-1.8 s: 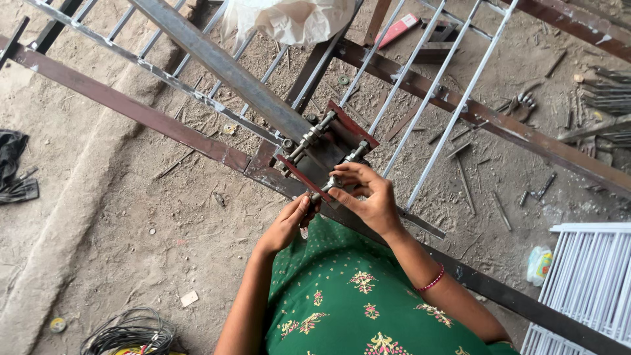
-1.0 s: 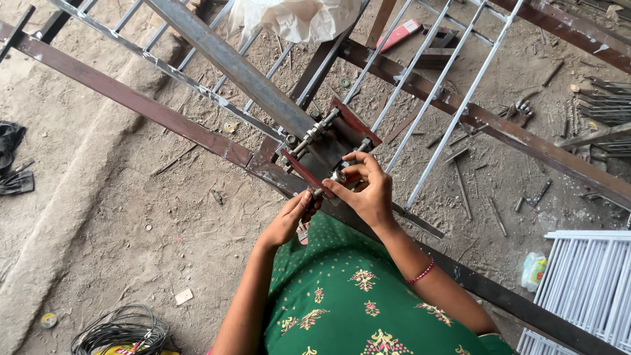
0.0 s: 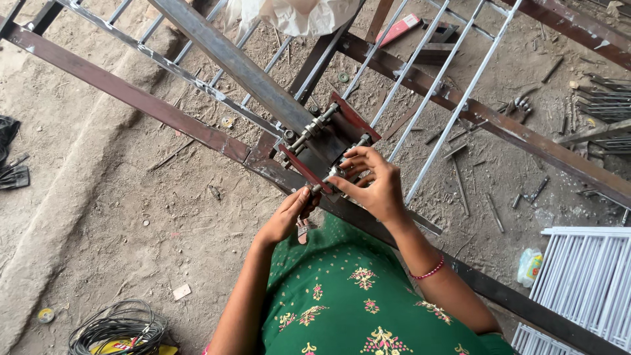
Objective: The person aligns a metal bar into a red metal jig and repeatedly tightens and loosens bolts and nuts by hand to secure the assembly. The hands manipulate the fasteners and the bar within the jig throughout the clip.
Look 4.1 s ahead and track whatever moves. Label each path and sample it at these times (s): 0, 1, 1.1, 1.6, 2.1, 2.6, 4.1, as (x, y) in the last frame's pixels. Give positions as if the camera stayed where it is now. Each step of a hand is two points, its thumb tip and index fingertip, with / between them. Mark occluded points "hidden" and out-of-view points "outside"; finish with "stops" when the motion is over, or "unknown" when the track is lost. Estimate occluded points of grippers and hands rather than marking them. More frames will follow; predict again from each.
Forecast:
steel bolt: (321, 184) (324, 185) (322, 187) (314, 196) (303, 206) (298, 213) (328, 183)
left hand: (306, 189)/(317, 201) (310, 194)/(322, 202) (309, 196)/(322, 200) (305, 206)/(316, 207) (295, 215)/(304, 210) (288, 223)/(298, 223) (316, 193)/(311, 197)
right hand: (333, 180)/(348, 155) (366, 178)/(368, 169) (356, 188)/(359, 177) (341, 191)/(343, 181) (327, 186)/(347, 193) (343, 195)/(349, 180) (352, 195)/(350, 183)

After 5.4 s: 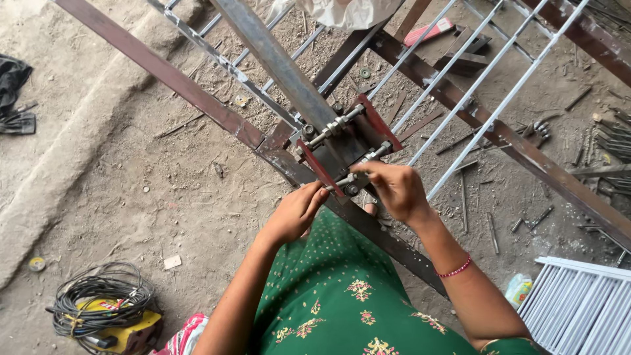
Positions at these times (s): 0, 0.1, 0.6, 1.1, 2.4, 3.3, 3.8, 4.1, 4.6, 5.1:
steel hex nut: hidden hidden hidden hidden hidden (377, 187) (361, 169) (383, 185) hidden hidden
right hand: (370, 177)/(355, 168) (375, 181)/(355, 169) (384, 178)/(362, 175) (379, 181)/(358, 171) (386, 197)/(377, 194) (378, 188)/(376, 174) (361, 179)/(363, 165) (386, 182)/(370, 168) (375, 203)/(358, 184) (380, 207)/(362, 188)

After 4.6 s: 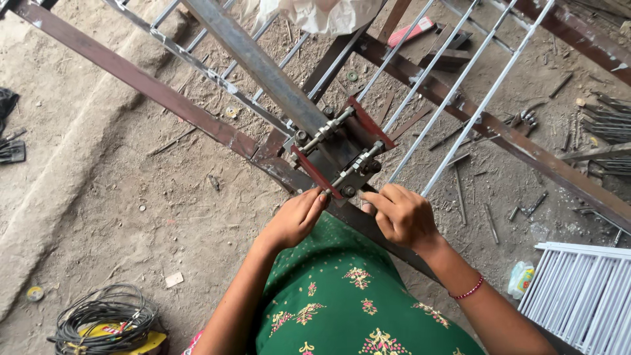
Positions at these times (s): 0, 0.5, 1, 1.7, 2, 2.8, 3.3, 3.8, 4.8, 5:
steel hex nut: hidden hidden hidden hidden hidden hidden hidden (355, 164) (348, 168) (344, 174)
right hand: (373, 203)/(355, 185) (378, 206)/(359, 189) (369, 175)/(349, 160) (376, 165)/(346, 162) (371, 166)/(347, 163) (371, 175)/(342, 169) (368, 173)/(346, 165) (358, 168)/(361, 155) (351, 175)/(352, 162) (346, 183)/(346, 170)

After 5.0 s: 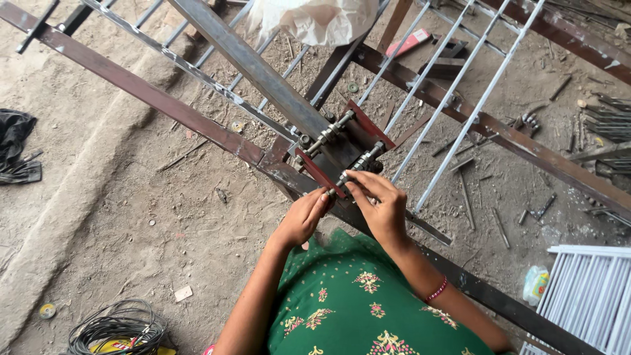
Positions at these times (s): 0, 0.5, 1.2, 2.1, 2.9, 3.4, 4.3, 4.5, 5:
left hand: (325, 197)/(331, 195) (324, 195)/(331, 196) (324, 193)/(322, 204) stops
right hand: (350, 183)/(349, 171) (366, 176)/(358, 161) (364, 167)/(355, 160) (361, 170)/(355, 161) (363, 173)/(353, 160) (360, 180)/(355, 164) (369, 171)/(353, 162) (371, 172)/(346, 153) (360, 176)/(356, 168)

